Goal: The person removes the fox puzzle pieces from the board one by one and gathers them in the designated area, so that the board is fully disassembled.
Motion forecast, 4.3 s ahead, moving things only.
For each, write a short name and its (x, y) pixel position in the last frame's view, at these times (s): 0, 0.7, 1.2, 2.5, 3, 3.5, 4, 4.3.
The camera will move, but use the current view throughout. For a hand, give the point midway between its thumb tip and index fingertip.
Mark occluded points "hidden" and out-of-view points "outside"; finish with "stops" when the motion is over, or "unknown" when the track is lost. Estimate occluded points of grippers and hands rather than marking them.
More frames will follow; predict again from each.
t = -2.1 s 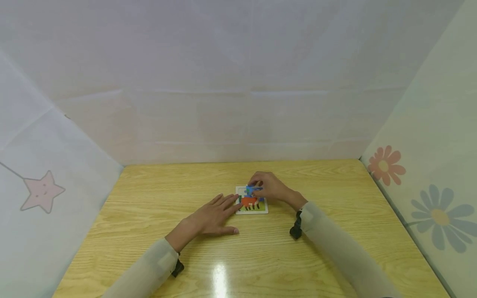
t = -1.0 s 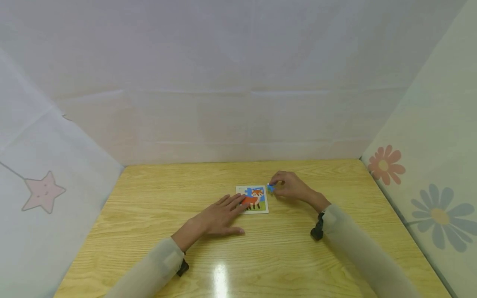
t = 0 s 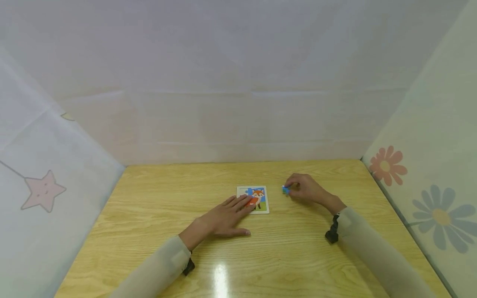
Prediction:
right hand: (281, 191) (285, 192) (285, 192) (268, 187) (258, 189) (251, 191) (247, 191) (247, 191)

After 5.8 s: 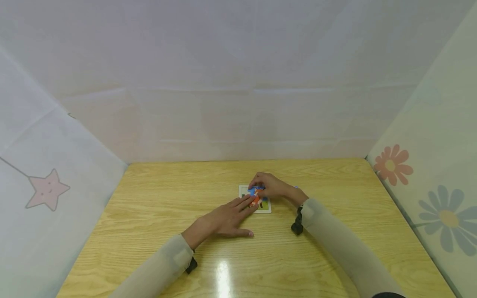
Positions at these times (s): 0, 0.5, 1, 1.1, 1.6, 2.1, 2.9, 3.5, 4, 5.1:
blue sky puzzle piece with fox ear: (253, 190) (254, 190) (253, 191) (253, 191) (254, 189) (257, 189) (266, 187) (275, 187) (284, 187) (301, 188)
right hand: (247, 192) (247, 192) (248, 191) (248, 191) (249, 189) (251, 188) (260, 187) (269, 187) (279, 186) (297, 188)

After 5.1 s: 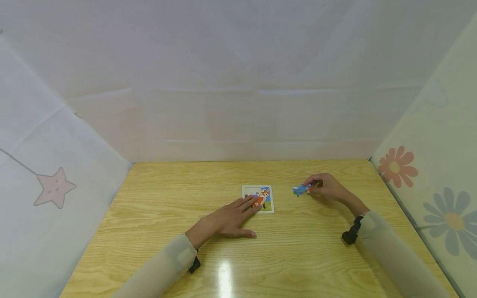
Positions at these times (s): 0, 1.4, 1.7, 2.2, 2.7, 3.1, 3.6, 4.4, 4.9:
right hand: (300, 189) (306, 191) (306, 191) (306, 190) (305, 189) (297, 188) (284, 188) (270, 189) (261, 190)

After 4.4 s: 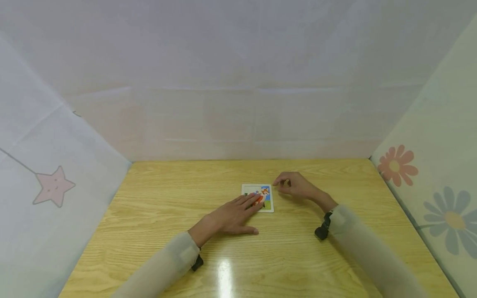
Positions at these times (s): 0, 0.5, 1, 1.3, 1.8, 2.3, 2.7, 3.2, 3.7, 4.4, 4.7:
right hand: (270, 188) (261, 189) (258, 190) (258, 191) (258, 192) (257, 193) (257, 192) (258, 192) (259, 193) (261, 190) (264, 190)

